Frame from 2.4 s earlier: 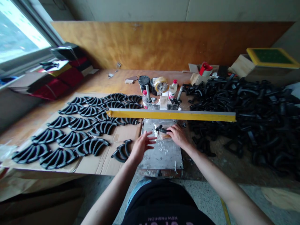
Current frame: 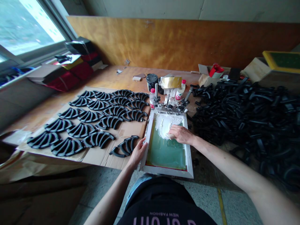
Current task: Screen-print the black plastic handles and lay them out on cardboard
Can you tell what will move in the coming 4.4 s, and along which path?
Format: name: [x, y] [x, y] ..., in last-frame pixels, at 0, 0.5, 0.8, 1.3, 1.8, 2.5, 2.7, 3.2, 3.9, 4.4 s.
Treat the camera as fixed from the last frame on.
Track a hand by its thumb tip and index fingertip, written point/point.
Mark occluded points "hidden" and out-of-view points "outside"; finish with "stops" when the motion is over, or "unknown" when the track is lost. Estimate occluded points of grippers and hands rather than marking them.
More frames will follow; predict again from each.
screen-printing frame with yellow edge: [167, 142] [168, 143] [171, 137] [184, 108] stops
small ink-covered squeegee: [169, 131] [167, 121] [173, 102] stops
black plastic handle: hidden hidden hidden [168, 131] [132, 141] [134, 139] [136, 139] [136, 136] [134, 138] [133, 138]
black plastic handle: [117, 153] [117, 153] [117, 153] [117, 153] [106, 160] [107, 160] [108, 159] [109, 158] [109, 155] [110, 154]
left hand: [147, 143]/[147, 138] [147, 142]/[145, 137] [138, 125]/[146, 127] [150, 127]/[155, 128] [113, 156]/[119, 163] [114, 161]/[117, 167] [114, 160]/[116, 167] [115, 160]/[118, 166] [116, 155]/[119, 161] [116, 154]/[120, 160]
right hand: [173, 134]/[171, 136] [169, 124]/[166, 119] [188, 108]/[188, 103] [173, 133]/[171, 132] [130, 148]/[130, 145] [132, 148]/[133, 146] [134, 148]/[135, 146] [134, 144]/[136, 143] [132, 145]/[134, 143] [132, 146]/[133, 144]

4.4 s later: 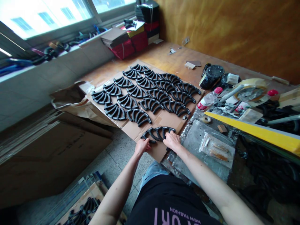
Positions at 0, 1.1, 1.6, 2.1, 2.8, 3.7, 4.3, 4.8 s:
screen-printing frame with yellow edge: [251, 130] [251, 130] [251, 130] [251, 130] [251, 130] [223, 159] [205, 158] [210, 162]
small ink-covered squeegee: [250, 116] [250, 116] [250, 116] [250, 116] [250, 116] [250, 116] [236, 159] [256, 162]
black plastic handle: [171, 133] [181, 126] [180, 125] stops
black plastic handle: [146, 137] [158, 126] [157, 117] stops
black plastic handle: [152, 135] [163, 125] [161, 117] stops
black plastic handle: [158, 134] [169, 124] [165, 118] stops
black plastic handle: [165, 132] [175, 124] [169, 119] stops
black plastic handle: hidden hidden hidden [267, 204] [230, 157] hidden hidden hidden
left hand: [149, 138]/[150, 145] [160, 128]/[161, 133] [160, 126]/[159, 126] [167, 137]/[164, 135] [187, 143]/[181, 139] [216, 140]/[209, 140] [192, 148]/[188, 139] [195, 149]/[188, 139]
right hand: [167, 140]/[167, 138] [172, 131]/[175, 129] unknown

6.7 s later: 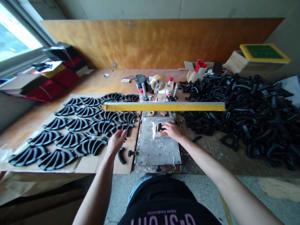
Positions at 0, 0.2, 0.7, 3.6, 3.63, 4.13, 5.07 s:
screen-printing frame with yellow edge: [162, 106] [162, 106] [162, 132] [162, 109] [162, 109] [164, 108] [161, 139]
small ink-covered squeegee: [161, 97] [161, 97] [161, 97] [161, 97] [161, 97] [161, 97] [159, 129]
black plastic handle: [163, 128] [160, 128] hidden [123, 152] stops
left hand: [126, 133]/[125, 137] [128, 120]/[129, 124] [128, 125]/[135, 127] unknown

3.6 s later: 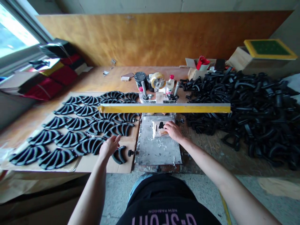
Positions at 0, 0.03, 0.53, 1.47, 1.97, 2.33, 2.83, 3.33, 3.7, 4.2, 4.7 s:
screen-printing frame with yellow edge: [163, 108] [163, 108] [164, 107] [161, 138] [162, 139] [163, 127] [161, 109] [161, 109] [161, 109] [164, 109] [165, 109]
small ink-covered squeegee: [159, 97] [159, 97] [159, 97] [159, 129] [158, 120] [160, 99] stops
black plastic handle: [164, 126] [163, 126] [162, 129] hidden hidden hidden [150, 139] [111, 159] [108, 158] stops
black plastic handle: hidden hidden hidden hidden hidden hidden hidden [206, 129] [172, 125] [162, 129] [165, 128]
right hand: [165, 129]/[165, 130] [164, 130]/[164, 131] [159, 133]/[157, 126] [164, 130]/[163, 132] [159, 125]/[157, 120] [180, 107]/[180, 106] [158, 140]/[156, 140] [209, 130]/[205, 130] [175, 127]/[173, 124] [159, 135]/[155, 128] [150, 130]/[148, 122]

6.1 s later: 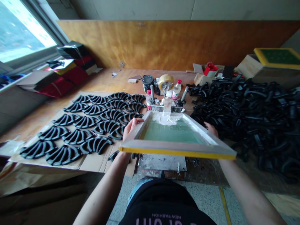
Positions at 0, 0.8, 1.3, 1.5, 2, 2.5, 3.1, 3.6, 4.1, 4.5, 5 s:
screen-printing frame with yellow edge: [171, 132] [166, 143] [166, 144] [167, 145] [174, 117] [177, 115] [177, 115] [177, 115] [168, 141] [166, 143] [166, 144]
small ink-covered squeegee: [167, 106] [165, 126] [165, 133] [164, 127] [167, 104] [167, 104] [167, 104] [167, 104] [167, 104] [165, 119] [165, 132]
black plastic handle: [170, 132] [170, 132] [170, 132] [170, 132] [170, 132] [151, 147] [129, 152] stops
black plastic handle: hidden hidden hidden hidden hidden hidden [196, 131] [166, 132] hidden hidden hidden
left hand: [136, 120]/[143, 124] [147, 141]/[145, 136] [147, 141]/[145, 136] [147, 140]/[145, 136] [135, 113]/[141, 112] [150, 147]/[155, 152] [114, 157]/[115, 166] [131, 130]/[133, 134] [135, 130]/[143, 132] [147, 145]/[145, 140] [146, 144]/[146, 141]
right hand: [203, 127]/[203, 122] [169, 128]/[167, 128] [169, 134]/[166, 135] [165, 129]/[163, 126] [183, 122]/[182, 119] [166, 146]/[163, 145] [194, 135]/[197, 134] [167, 136]/[163, 133] [188, 121]/[187, 118] [166, 121]/[164, 119] [170, 133]/[165, 134]

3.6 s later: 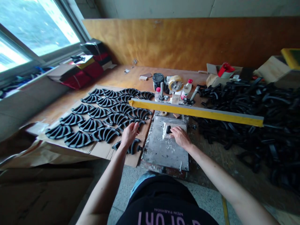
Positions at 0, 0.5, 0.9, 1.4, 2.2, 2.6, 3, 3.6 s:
screen-printing frame with yellow edge: [185, 110] [174, 136] [171, 140] [171, 142] [182, 119] [188, 108] stops
small ink-covered squeegee: [176, 99] [176, 99] [172, 117] [171, 129] [177, 101] stops
black plastic handle: [124, 147] [124, 147] [124, 147] [124, 147] [124, 147] [124, 147] [124, 147] [116, 145]
black plastic handle: [130, 145] [130, 145] [130, 145] [130, 145] [130, 145] [130, 145] [130, 145] [123, 143]
black plastic handle: [117, 147] [117, 147] [117, 147] [117, 147] [117, 147] [117, 147] [117, 147] [111, 147]
black plastic handle: [135, 146] [135, 146] [135, 146] [135, 146] [135, 146] [135, 146] [135, 146] [128, 141]
black plastic handle: [172, 130] hidden hidden hidden [174, 130] [172, 130] [140, 151] [131, 141]
left hand: [139, 123]/[140, 128] [143, 123]/[150, 126] [152, 139]/[151, 135] [151, 139]/[151, 136] [144, 106]/[150, 107] [162, 140]/[165, 142] [134, 148]/[140, 154] [113, 148]/[115, 157]
right hand: [172, 134]/[169, 130] [196, 121]/[194, 119] [172, 119]/[171, 117] [175, 131]/[171, 131] [186, 127]/[186, 125] [180, 132]/[178, 131] [143, 154]/[141, 151] [123, 148]/[128, 145]

